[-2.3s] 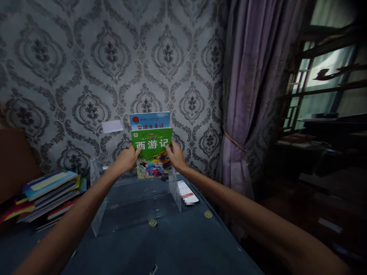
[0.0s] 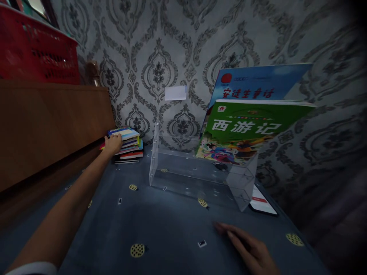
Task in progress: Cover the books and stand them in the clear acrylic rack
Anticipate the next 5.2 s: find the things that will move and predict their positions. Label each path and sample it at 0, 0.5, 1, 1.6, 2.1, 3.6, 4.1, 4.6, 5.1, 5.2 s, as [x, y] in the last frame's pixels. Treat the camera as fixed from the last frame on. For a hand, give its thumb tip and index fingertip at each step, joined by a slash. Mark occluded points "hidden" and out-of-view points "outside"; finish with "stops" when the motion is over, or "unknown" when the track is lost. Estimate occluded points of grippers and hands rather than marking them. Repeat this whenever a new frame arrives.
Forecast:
blue carp picture book: [125, 134] [120, 143] [118, 149] [108, 205] [110, 214] [198, 271] [208, 261] [213, 265] stops
left hand: [122, 141]/[121, 137] [111, 155]/[115, 148] [114, 163]/[120, 152] [107, 195]/[112, 182] [119, 195]/[121, 183] [234, 257]/[235, 242] outside outside stops
right hand: [224, 230]/[215, 226] [225, 231]/[217, 227] [221, 231]/[214, 228] [220, 234]/[212, 230] [221, 235]/[212, 230] [253, 242]/[238, 233] outside outside outside outside

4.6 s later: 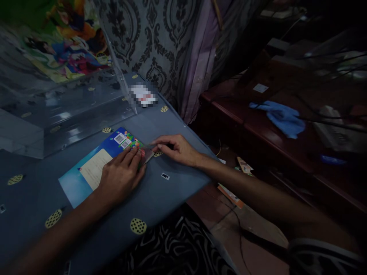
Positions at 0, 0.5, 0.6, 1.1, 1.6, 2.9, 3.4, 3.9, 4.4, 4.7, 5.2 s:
blue carp picture book: [104, 170] [104, 170] [103, 171] [104, 170] [103, 170] [104, 171] [104, 171] [104, 170] [105, 170] [102, 171] [111, 177]
left hand: [143, 163]/[143, 152] [143, 163]/[143, 152] [143, 162]/[143, 153] [143, 162]/[143, 152] [143, 162]/[143, 153] [143, 163]/[143, 153] [143, 162]/[143, 153] [143, 162]/[143, 153] [143, 163]/[144, 153] [145, 163]/[143, 152] [130, 145]/[128, 133]
right hand: [157, 146]/[148, 147] [157, 146]/[148, 147] [157, 146]/[148, 147] [156, 146]/[148, 148] [156, 147]/[148, 150] [156, 148]/[149, 151] [157, 148]/[149, 152] [156, 148]/[148, 151] [156, 152]/[148, 155] [155, 165]/[140, 163] [159, 172]/[145, 166]

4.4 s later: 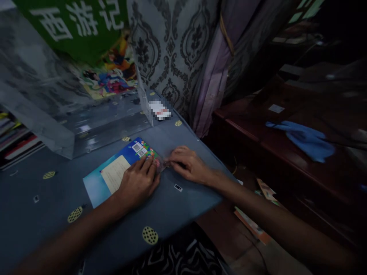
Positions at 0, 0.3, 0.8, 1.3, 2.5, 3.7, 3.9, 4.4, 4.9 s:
blue carp picture book: [123, 174] [121, 175] [126, 182] [125, 181] [132, 178] [130, 177] stops
left hand: [157, 172]/[158, 162] [159, 172]/[157, 161] [145, 154]/[144, 143] [144, 153]/[142, 142] [134, 145]/[142, 136] [132, 143]/[138, 138] [135, 145]/[139, 139] [139, 151]/[143, 145] [142, 158]/[147, 152]
right hand: [170, 162]/[163, 164] [168, 174]/[155, 171] [172, 182]/[159, 175] [169, 186]/[158, 170] [143, 151]/[138, 139] [139, 152]/[134, 141] [140, 155]/[135, 144] [145, 163]/[138, 151] [148, 172]/[141, 157]

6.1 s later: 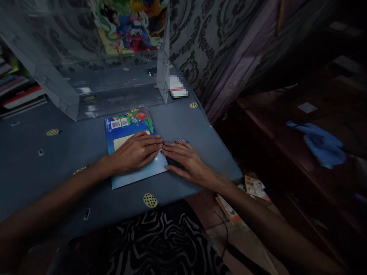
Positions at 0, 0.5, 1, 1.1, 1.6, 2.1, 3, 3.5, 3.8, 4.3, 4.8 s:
blue carp picture book: [134, 145] [134, 144] [135, 149] [134, 148] [129, 153] [120, 156] [127, 138] [127, 136] [126, 137] stops
left hand: [158, 152]/[164, 148] [158, 168]/[170, 164] [150, 151]/[159, 135] [150, 146]/[156, 127] [149, 133]/[139, 128] [132, 187]/[147, 153] [158, 134]/[161, 121] [155, 129]/[161, 121] [152, 136]/[163, 131] [154, 154]/[166, 149] [144, 171]/[159, 158]
right hand: [165, 167]/[159, 154] [165, 171]/[167, 163] [166, 167]/[171, 164] [167, 163]/[171, 161] [167, 151]/[172, 146] [170, 146]/[168, 148] [163, 141]/[160, 139] [158, 148]/[154, 138] [160, 150]/[155, 144] [166, 162]/[160, 162] [168, 165]/[161, 167]

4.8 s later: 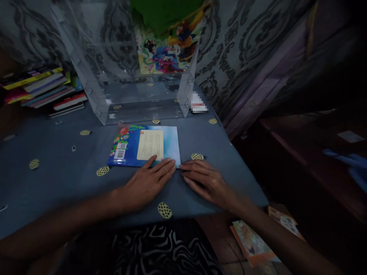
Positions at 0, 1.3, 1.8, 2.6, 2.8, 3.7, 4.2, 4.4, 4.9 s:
blue carp picture book: [146, 146] [149, 152] [153, 198] [145, 137] [142, 126] [157, 155] stops
left hand: [160, 180]/[176, 169] [130, 186]/[128, 153] [137, 228]/[146, 181] [109, 133]/[117, 134] [116, 107]/[124, 104] [135, 138]/[136, 129] [160, 133]/[164, 125] [167, 131]/[172, 123] [166, 135]/[174, 129]
right hand: [186, 177]/[179, 178] [165, 152]/[163, 139] [187, 227]/[177, 207] [159, 157]/[154, 152] [165, 151]/[163, 148] [169, 150]/[166, 141] [168, 150]/[164, 142] [168, 150]/[164, 143] [171, 155]/[167, 147]

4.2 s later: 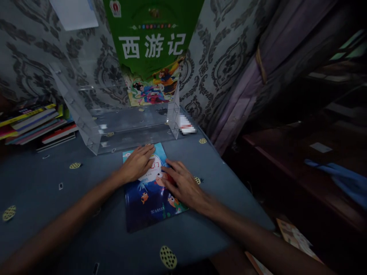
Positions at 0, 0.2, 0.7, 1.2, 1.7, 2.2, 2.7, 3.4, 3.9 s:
blue carp picture book: [151, 184] [151, 184] [149, 183] [149, 182] [149, 183] [149, 188] [146, 188] [148, 183] [150, 175]
left hand: [153, 159]/[156, 150] [160, 157]/[164, 147] [160, 161]/[166, 153] [163, 175]/[172, 168] [170, 200]/[181, 191] [169, 226]/[184, 214] [124, 253]/[141, 233] [129, 236]/[144, 228] unknown
right hand: [163, 177]/[159, 169] [163, 178]/[158, 169] [166, 182]/[161, 174] [171, 192]/[164, 180] [188, 214]/[175, 206] [194, 228]/[179, 216] [188, 227]/[175, 220] [119, 199]/[114, 179] [124, 161]/[119, 151]

